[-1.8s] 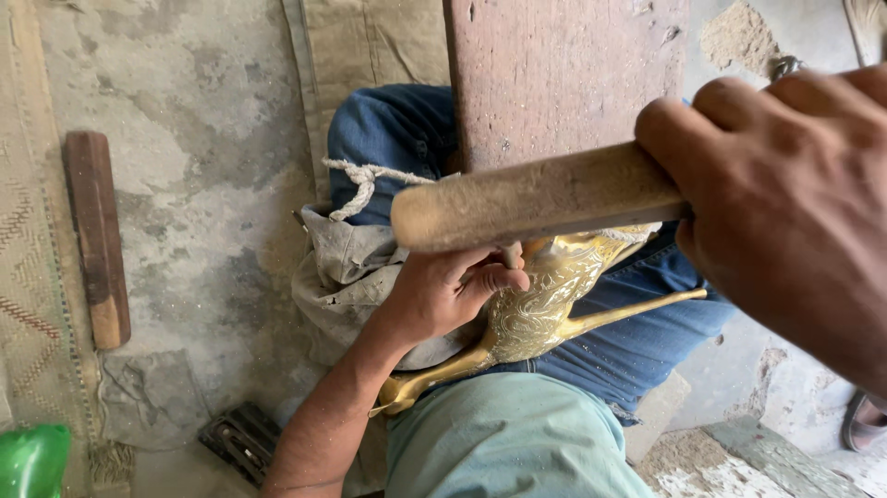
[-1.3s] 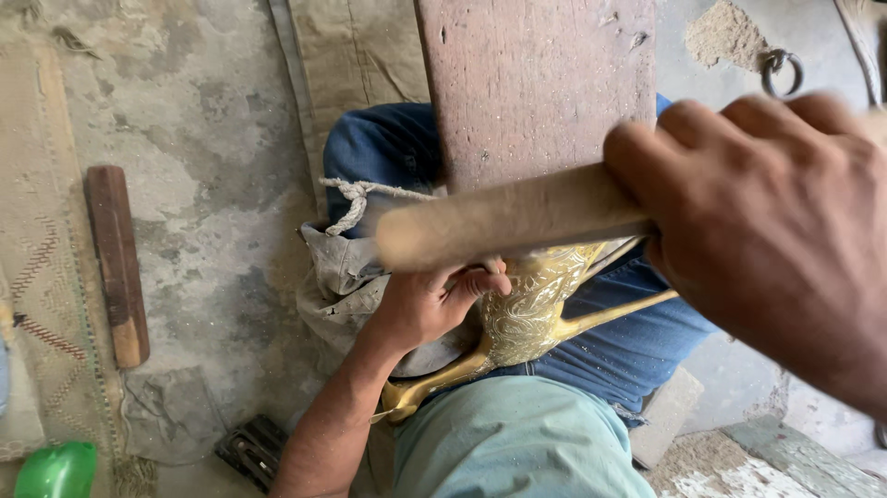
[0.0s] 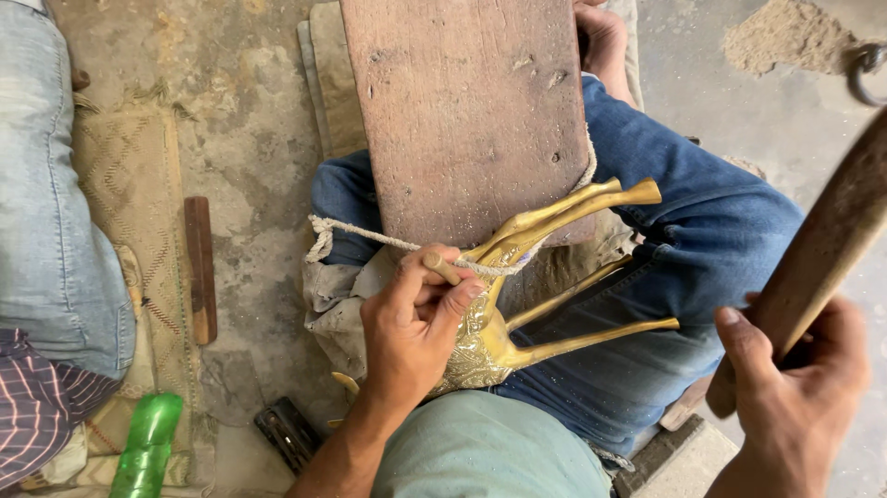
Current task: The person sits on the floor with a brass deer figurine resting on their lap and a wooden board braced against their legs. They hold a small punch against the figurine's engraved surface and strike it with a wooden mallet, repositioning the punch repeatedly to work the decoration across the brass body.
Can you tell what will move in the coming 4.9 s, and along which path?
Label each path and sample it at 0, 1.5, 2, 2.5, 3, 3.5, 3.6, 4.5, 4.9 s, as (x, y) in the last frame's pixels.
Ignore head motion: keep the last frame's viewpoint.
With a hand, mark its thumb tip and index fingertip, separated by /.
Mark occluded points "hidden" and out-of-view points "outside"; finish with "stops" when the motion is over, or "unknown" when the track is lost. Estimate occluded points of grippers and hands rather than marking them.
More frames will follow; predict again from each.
wooden mallet stick: (818, 249) (546, 235) (595, 260) (604, 162) (595, 150) (601, 176) (574, 242) (547, 261) (521, 270)
left hand: (473, 282)/(454, 252) (467, 296)/(458, 282) (433, 295)/(411, 275) (461, 280)/(446, 261) (463, 276)/(451, 263) (463, 277)/(453, 260) (457, 279)/(449, 260) (461, 290)/(449, 271) (462, 293)/(443, 263)
right hand: (724, 313)/(770, 301) (648, 235)/(579, 165) (687, 285)/(620, 191) (602, 254)/(590, 127) (641, 226)/(569, 93) (677, 243)/(600, 151) (698, 251)/(585, 169) (648, 274)/(565, 183) (631, 284)/(507, 197)

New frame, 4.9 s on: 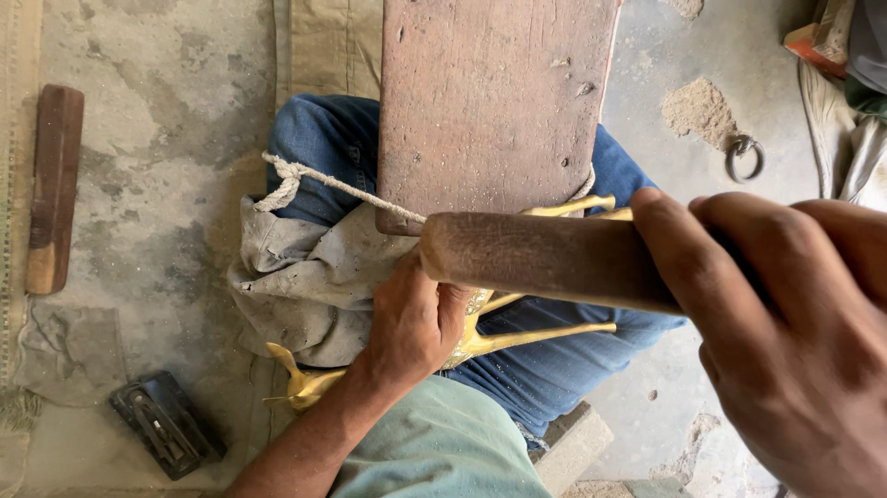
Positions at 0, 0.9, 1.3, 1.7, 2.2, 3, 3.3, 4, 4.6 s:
wooden mallet stick: (617, 263) (613, 304) (607, 282) (596, 328) (619, 317) (630, 324) (617, 286) (590, 244) (648, 179)
left hand: (468, 276)/(457, 241) (480, 291)/(465, 253) (458, 294)/(457, 266) (459, 294)/(456, 276) (464, 295)/(457, 273) (471, 306)/(433, 258) (446, 301)/(437, 270) (452, 290)/(443, 273) (459, 286)/(446, 266)
right hand: (713, 290)/(651, 190) (681, 293)/(683, 199) (702, 307)/(681, 239) (655, 292)/(663, 219) (671, 326)/(670, 262) (683, 335)/(673, 264) (704, 307)/(691, 216) (661, 250)/(647, 171) (679, 253)/(647, 201)

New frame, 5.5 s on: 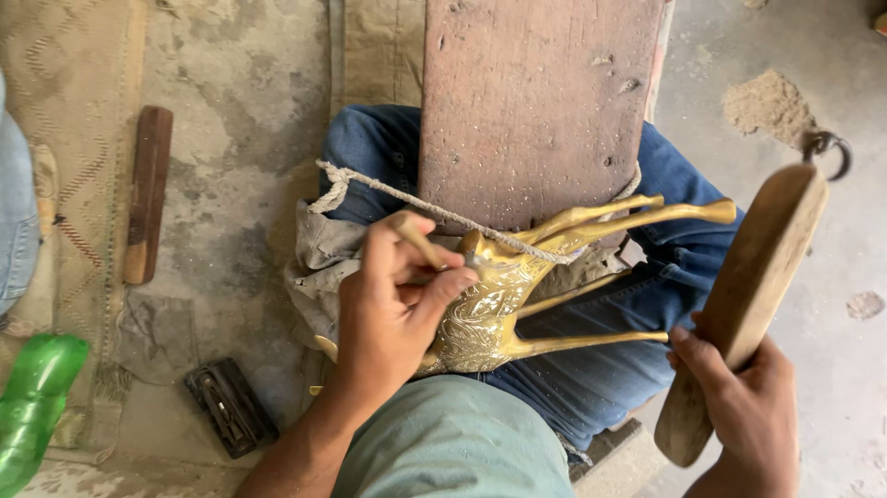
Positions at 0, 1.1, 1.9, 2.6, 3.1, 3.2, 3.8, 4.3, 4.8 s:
wooden mallet stick: (741, 304) (806, 181) (677, 242) (644, 162) (717, 162) (725, 158) (830, 192) (862, 249) (664, 341)
small metal punch: (432, 253) (515, 238) (445, 246) (385, 252) (285, 309) (274, 317) (483, 449) (484, 405) (546, 341)
brass deer figurine: (485, 307) (485, 307) (485, 307) (488, 315) (503, 324) (509, 325) (570, 316) (632, 274) (640, 311)
left hand: (463, 269)/(435, 232) (521, 267)/(518, 222) (523, 269)/(524, 226) (405, 283)/(387, 253) (300, 303)/(307, 291) (292, 309)/(306, 301) (486, 479)/(484, 483) (508, 441)/(503, 434) (504, 464)/(516, 445)
right hand: (684, 332)/(699, 322) (731, 248)/(787, 191) (752, 277)/(749, 202) (626, 225)/(681, 201) (661, 210)/(694, 205) (666, 208)/(701, 210) (733, 209)/(740, 212) (742, 262)/(782, 258) (627, 367)/(679, 358)

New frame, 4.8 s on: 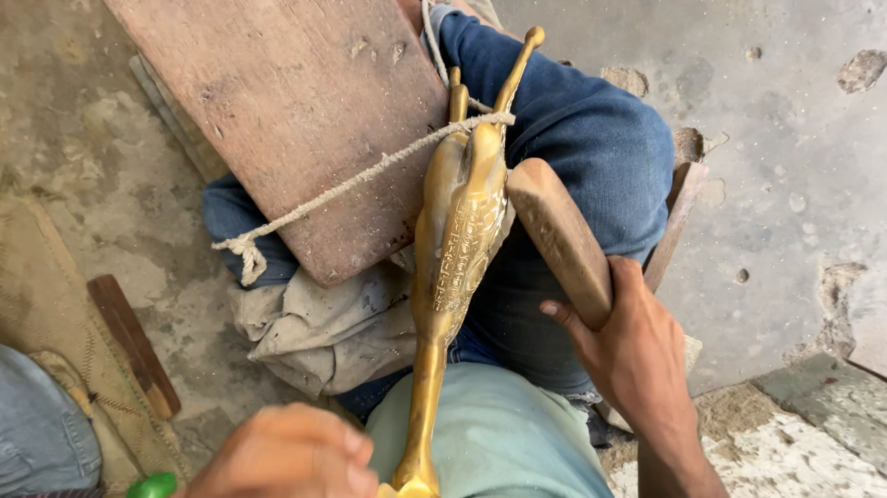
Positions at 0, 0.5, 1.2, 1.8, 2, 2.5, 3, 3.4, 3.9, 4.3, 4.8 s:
wooden mallet stick: (575, 263) (635, 263) (850, 164) (712, 185) (712, 193) (766, 181) (687, 154) (667, 163) (679, 168) (675, 206) (756, 219)
small metal punch: (375, 363) (357, 268) (549, 183) (516, 199) (505, 204) (476, 219) hidden hidden hidden hidden (528, 228)
left hand: outside/(353, 487) (403, 278)/(374, 231) (549, 222)/(566, 159) (547, 217)/(560, 163) (548, 222)/(559, 161) (510, 239)/(498, 204) (496, 232)/(483, 204) (495, 236)/(488, 204) (496, 236)/(487, 205) (484, 243)/(493, 192) (532, 254)/(535, 209)
right hand: (548, 308)/(600, 272) (582, 307)/(636, 276) (742, 235)/(774, 200) (775, 212)/(791, 152) (768, 219)/(779, 154) (757, 200)/(775, 143) (774, 167)/(755, 95) (752, 160)/(731, 87) (747, 178)/(745, 107) (749, 237)/(763, 157) (703, 280)/(773, 229)

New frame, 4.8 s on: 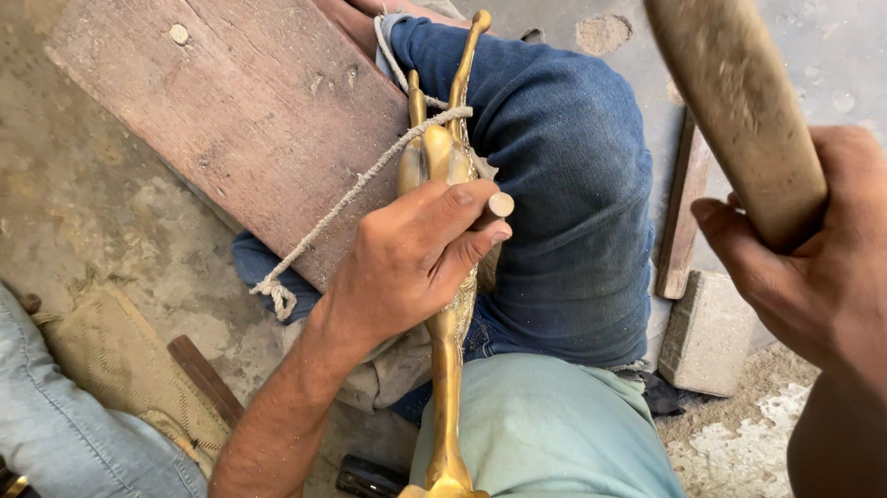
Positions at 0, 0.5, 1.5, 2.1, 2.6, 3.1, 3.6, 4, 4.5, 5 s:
wooden mallet stick: (748, 138) (800, 152) (723, 152) (707, 195) (699, 178) (778, 116) (847, 102) (784, 122) (750, 134) (689, 212)
right hand: (709, 218)/(771, 144) (734, 222)/(772, 137) (729, 202)/(751, 91) (733, 208)/(759, 127) (714, 187)/(736, 128) (719, 198)/(752, 115) (723, 199)/(747, 122) (729, 206)/(760, 130) (723, 207)/(749, 130) (734, 224)/(751, 151)

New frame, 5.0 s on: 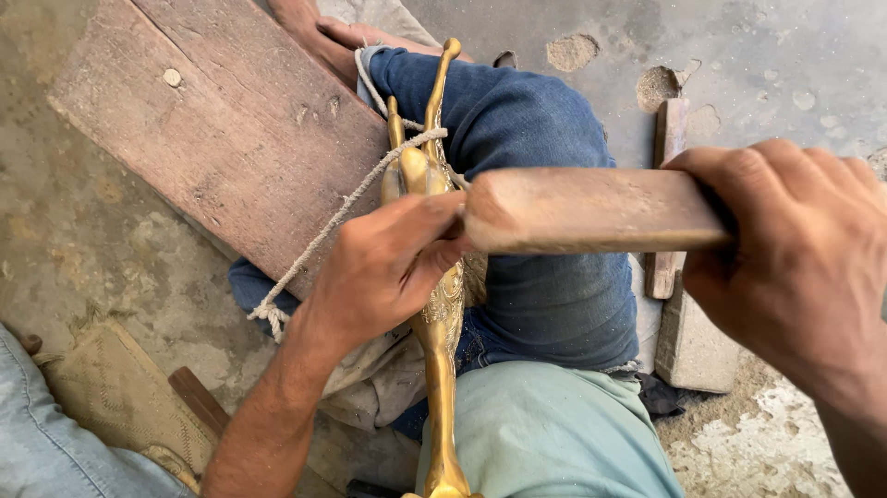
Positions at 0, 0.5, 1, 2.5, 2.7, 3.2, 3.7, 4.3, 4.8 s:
wooden mallet stick: (651, 210) (650, 159) (635, 173) (625, 190) (631, 186) (625, 193) (680, 147) (627, 200) (601, 208)
small metal punch: (455, 228) (453, 245) (454, 247) hidden (450, 251) (448, 250) (445, 248) (416, 284) hidden
left hand: (470, 250)/(464, 210) (472, 265)/(460, 234) (469, 263)/(456, 229) (460, 273)/(456, 234) (461, 274)/(458, 236) (463, 272)/(456, 230) (461, 270)/(455, 228) (457, 283)/(433, 265) (443, 291)/(428, 263)
right hand: (694, 219)/(699, 150) (655, 174)/(673, 135) (659, 180)/(652, 148) (649, 190)/(654, 150) (650, 187)/(656, 160) (642, 190)/(643, 165) (644, 208)/(628, 155) (681, 222)/(679, 151) (642, 212)/(618, 132)

